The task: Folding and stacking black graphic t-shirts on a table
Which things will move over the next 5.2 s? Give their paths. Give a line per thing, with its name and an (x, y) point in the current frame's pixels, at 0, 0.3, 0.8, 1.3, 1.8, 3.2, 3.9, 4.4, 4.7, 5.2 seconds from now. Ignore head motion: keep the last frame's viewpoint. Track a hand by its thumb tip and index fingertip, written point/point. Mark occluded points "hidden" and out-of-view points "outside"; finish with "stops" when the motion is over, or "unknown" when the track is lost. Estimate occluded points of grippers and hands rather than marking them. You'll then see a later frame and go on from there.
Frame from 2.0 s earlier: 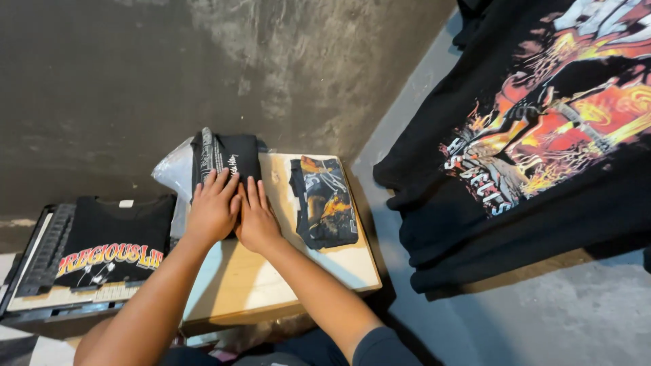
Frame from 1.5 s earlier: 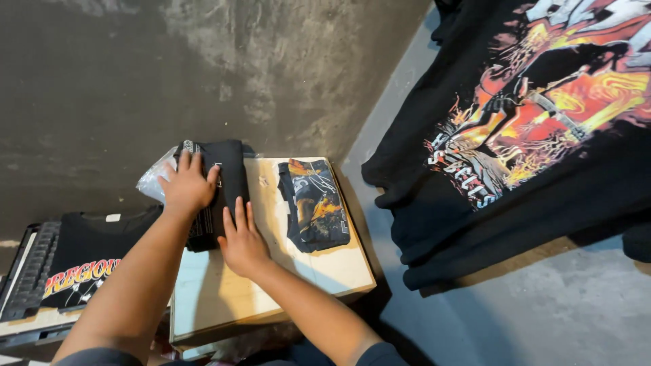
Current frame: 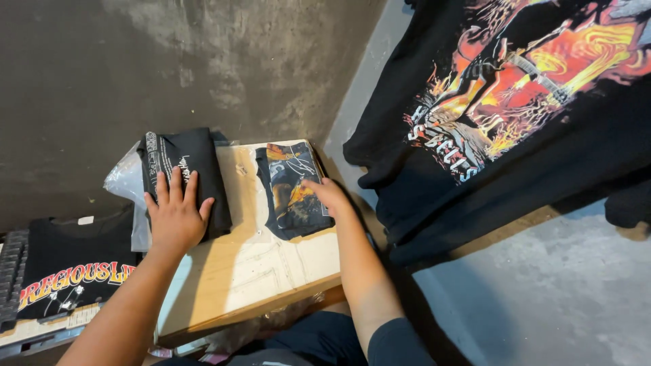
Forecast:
black Keith Haring t-shirt: (186, 183) (186, 183) (186, 183) (186, 183) (186, 183) (185, 183) (252, 177) (252, 177) (249, 174) (256, 179)
dark t-shirt with orange flame graphic: (295, 189) (296, 190) (295, 191) (302, 191) (274, 155) (238, 155) stops
left hand: (211, 199)/(194, 174) (213, 200)/(194, 174) (280, 199)/(267, 196) (278, 176)/(279, 196) (279, 169)/(249, 148) (180, 201)/(159, 182) (249, 208)/(240, 182) (249, 192)/(240, 164) (253, 212)/(243, 182) (250, 231)/(235, 232)
right hand: (306, 181)/(321, 182) (305, 184)/(317, 185) (289, 189)/(302, 195) (306, 183)/(302, 192) (290, 169)/(307, 154) (189, 176)/(215, 165) (253, 172)/(276, 159) (258, 176)/(260, 152) (255, 190)/(251, 170) (249, 160)/(266, 162)

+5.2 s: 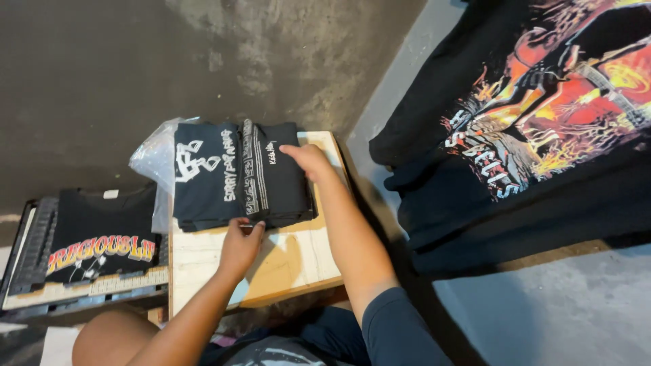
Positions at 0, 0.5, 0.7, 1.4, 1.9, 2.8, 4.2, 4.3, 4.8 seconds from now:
black Keith Haring t-shirt: (276, 171) (267, 187) (275, 194) (245, 191) (251, 192) (247, 221) stops
left hand: (266, 223)/(251, 222) (244, 206)/(254, 213) (251, 221)/(238, 211) (198, 206)/(164, 182) (215, 189)/(207, 167) (248, 234)/(236, 204) (248, 220)/(246, 193) (249, 221)/(246, 194) (238, 202)/(222, 176)
right hand: (271, 150)/(287, 153) (286, 175)/(282, 180) (306, 178)/(296, 177) (300, 197)/(312, 181) (292, 179)/(292, 159) (266, 224)/(276, 193) (256, 207)/(254, 187) (252, 208)/(252, 185) (263, 207)/(272, 184)

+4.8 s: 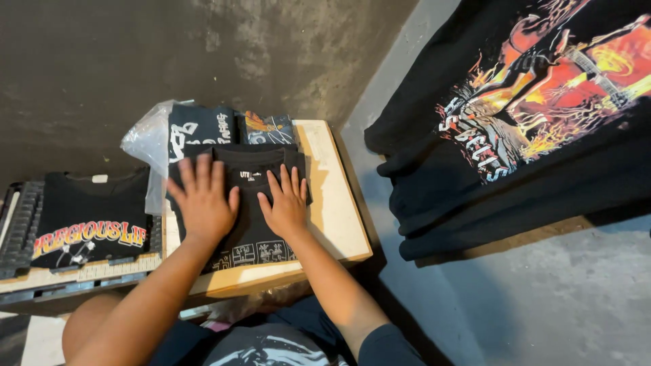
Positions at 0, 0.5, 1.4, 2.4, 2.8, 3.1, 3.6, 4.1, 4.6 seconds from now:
black Keith Haring t-shirt: (243, 208) (247, 210) (246, 215) (244, 233) (245, 233) (246, 235) (244, 238) (252, 238) (249, 237)
left hand: (234, 190)/(218, 162) (226, 186)/(213, 160) (201, 177)/(201, 157) (201, 269)/(198, 247) (249, 238)/(245, 210) (212, 227)/(189, 203) (207, 242)/(188, 234) (206, 229)/(189, 216) (252, 244)/(251, 216)
right hand: (259, 195)/(268, 173) (281, 178)/(287, 156) (295, 175)/(286, 138) (298, 251)/(296, 240) (261, 232)/(272, 202) (281, 227)/(304, 204) (281, 230)/(301, 208) (310, 215)/(317, 196) (255, 241)/(251, 220)

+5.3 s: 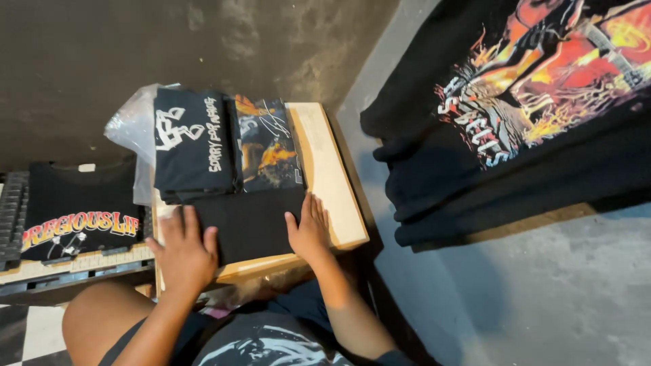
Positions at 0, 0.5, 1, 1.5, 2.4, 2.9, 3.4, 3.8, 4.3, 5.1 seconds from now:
black Keith Haring t-shirt: (244, 226) (243, 229) (268, 223) (254, 207) (255, 185) (250, 184) (258, 185) (252, 192) stops
left hand: (213, 230)/(189, 207) (197, 224)/(162, 212) (203, 225)/(186, 219) (236, 187)/(232, 163) (248, 158)/(242, 135) (242, 193)/(233, 168) (253, 170)/(249, 160) (238, 208)/(225, 176) (238, 217)/(230, 190) (235, 190)/(221, 165)
right hand: (286, 213)/(307, 196) (280, 220)/(296, 197) (306, 214)/(307, 196) (264, 278)/(249, 268) (235, 250)/(229, 222) (265, 202)/(285, 191) (253, 219)/(268, 179) (258, 202)/(247, 193) (273, 150)/(273, 134) (252, 218)/(281, 184)

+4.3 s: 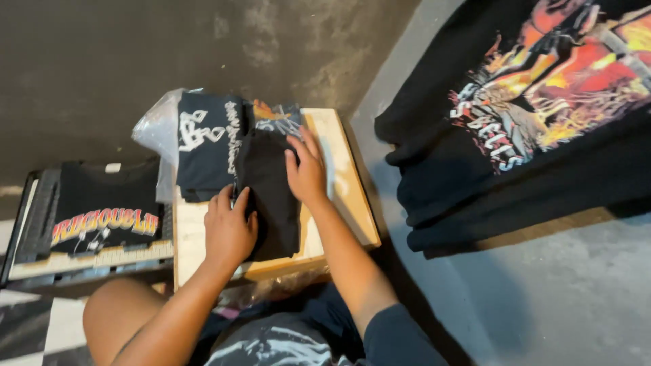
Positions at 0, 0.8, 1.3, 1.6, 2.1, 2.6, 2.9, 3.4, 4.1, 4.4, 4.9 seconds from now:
black Keith Haring t-shirt: (269, 196) (264, 195) (329, 146) (334, 158) (332, 151) stops
dark t-shirt with orange flame graphic: (278, 124) (278, 124) (278, 124) (278, 124) (278, 124) (283, 147) (282, 157) (287, 201) (267, 186) (267, 199) (269, 204)
left hand: (253, 216)/(246, 190) (251, 190)/(239, 165) (261, 222)/(262, 201) (260, 228)/(261, 211) (270, 231)/(269, 210) (271, 232)/(270, 217) (265, 233)/(267, 217) (271, 225)/(262, 209) (229, 189)/(236, 193) (248, 212)/(236, 187) (255, 187)/(263, 177)
right hand: (288, 151)/(289, 136) (267, 217)/(295, 185) (339, 168)/(355, 134) (343, 175)/(355, 154) (327, 175)/(331, 161) (295, 166)/(307, 167) (301, 170)/(303, 163) (308, 195)/(293, 198) (242, 226)/(251, 197) (263, 190)/(256, 183) (284, 180)/(279, 169)

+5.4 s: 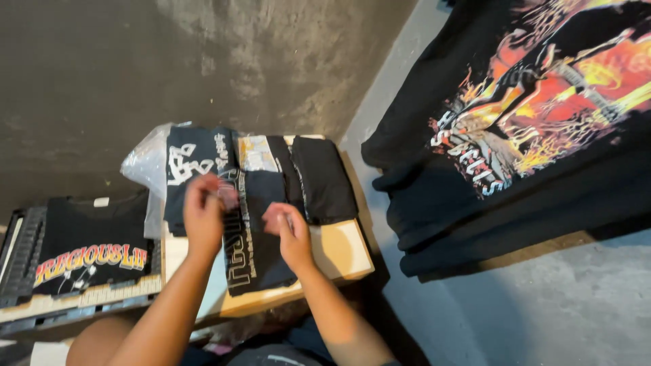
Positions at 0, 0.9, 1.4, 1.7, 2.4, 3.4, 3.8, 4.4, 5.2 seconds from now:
dark t-shirt with orange flame graphic: (259, 232) (259, 232) (256, 228) (255, 226) (258, 207) (254, 233) (254, 239) (316, 170) (321, 173)
black t-shirt with white and yellow print: (264, 156) (264, 156) (264, 156) (264, 156) (264, 156) (264, 156) (264, 156) (264, 156) (265, 174)
left hand: (213, 197)/(215, 181) (221, 232)/(220, 220) (239, 243)/(222, 227) (255, 241)/(242, 215) (269, 236)/(269, 214) (234, 246)/(212, 227) (243, 254)/(234, 242) (310, 188)/(285, 150) (253, 234)/(249, 225)
right hand: (277, 216)/(271, 209) (291, 224)/(286, 214) (271, 179)/(278, 164) (254, 217)/(268, 200) (273, 207)/(271, 205) (256, 196)/(263, 195) (264, 209)/(271, 190) (328, 171)/(356, 139) (260, 223)/(255, 211)

